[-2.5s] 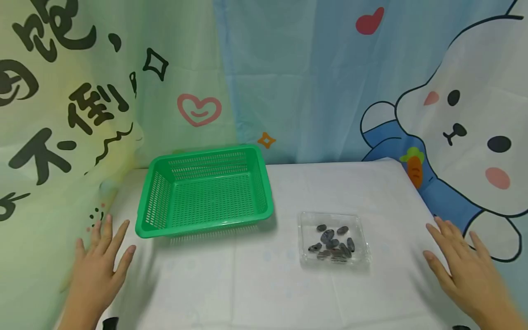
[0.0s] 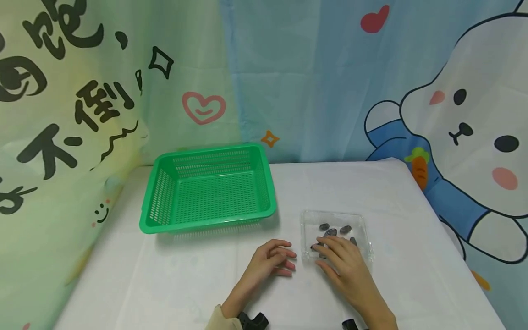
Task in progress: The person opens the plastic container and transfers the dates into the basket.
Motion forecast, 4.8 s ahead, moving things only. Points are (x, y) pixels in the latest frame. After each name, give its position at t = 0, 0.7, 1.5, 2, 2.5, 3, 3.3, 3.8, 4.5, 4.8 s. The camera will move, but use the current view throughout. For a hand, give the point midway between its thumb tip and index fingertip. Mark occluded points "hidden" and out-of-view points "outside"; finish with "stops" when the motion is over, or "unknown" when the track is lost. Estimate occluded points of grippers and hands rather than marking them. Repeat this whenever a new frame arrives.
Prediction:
left hand: (295, 247) (309, 253) (309, 253) (307, 249) (306, 247) stops
right hand: (319, 252) (312, 255) (312, 255) (310, 254) (308, 252) (310, 251) (310, 250) (309, 249) (314, 248) (330, 247)

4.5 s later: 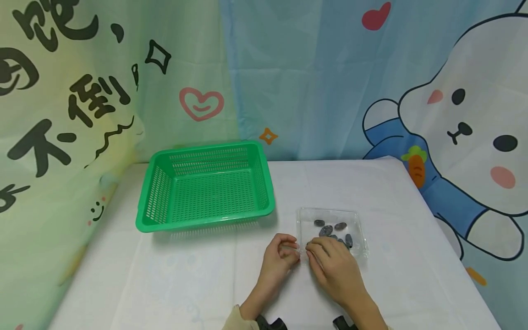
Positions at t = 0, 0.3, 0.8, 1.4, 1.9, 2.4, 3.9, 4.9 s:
clear plastic clamshell container: (332, 235) (331, 233) (335, 232) (339, 225) (340, 218) (340, 211) (339, 204) (337, 205)
left hand: (303, 245) (306, 243) (322, 249) (323, 238) (324, 229) (322, 220) (368, 220) (376, 218)
right hand: (313, 247) (329, 245) (361, 239) (384, 228) (383, 221) (378, 214) (375, 214) (375, 217)

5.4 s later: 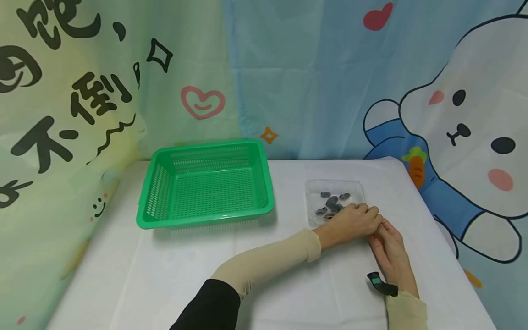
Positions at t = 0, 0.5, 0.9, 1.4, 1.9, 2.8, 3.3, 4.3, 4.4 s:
left hand: (376, 215) (375, 214) (376, 211) (374, 202) (354, 177) (334, 148) (320, 143) (306, 152) (306, 154)

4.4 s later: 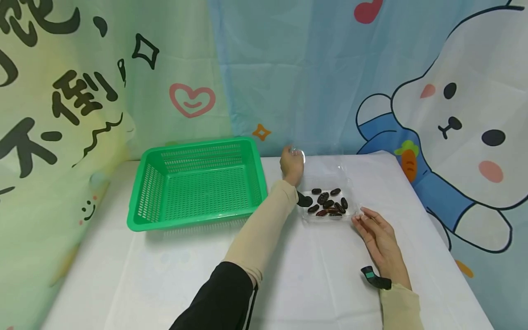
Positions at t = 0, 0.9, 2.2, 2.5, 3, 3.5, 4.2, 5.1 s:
left hand: (300, 150) (300, 158) (296, 165) (297, 167) (305, 179) (321, 195) (322, 208) (319, 206)

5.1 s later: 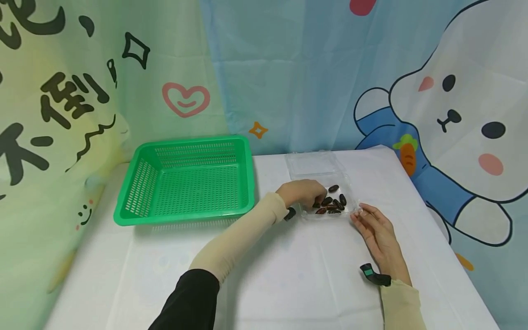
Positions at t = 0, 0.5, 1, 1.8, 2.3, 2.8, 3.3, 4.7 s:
dark brown date: (316, 204) (312, 200) (283, 189) (236, 158) (226, 164) (225, 169) (226, 169) (230, 170)
left hand: (318, 203) (315, 198) (289, 192) (245, 159) (235, 162) (234, 170) (235, 171) (243, 165)

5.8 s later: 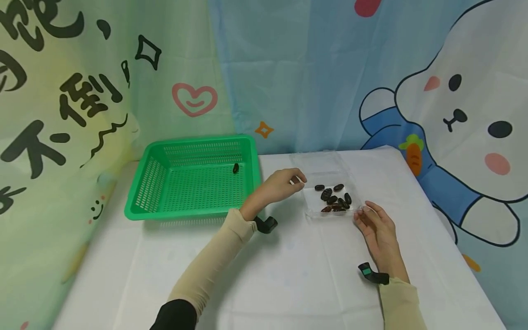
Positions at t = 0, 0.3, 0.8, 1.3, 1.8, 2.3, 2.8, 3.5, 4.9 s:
dark brown date: (326, 194) (326, 194) (326, 194) (329, 194) (327, 198) (327, 198) (330, 197) (332, 199) (292, 183)
left hand: (310, 183) (324, 186) (333, 190) (333, 191) (333, 196) (334, 198) (336, 196) (337, 197) (300, 176)

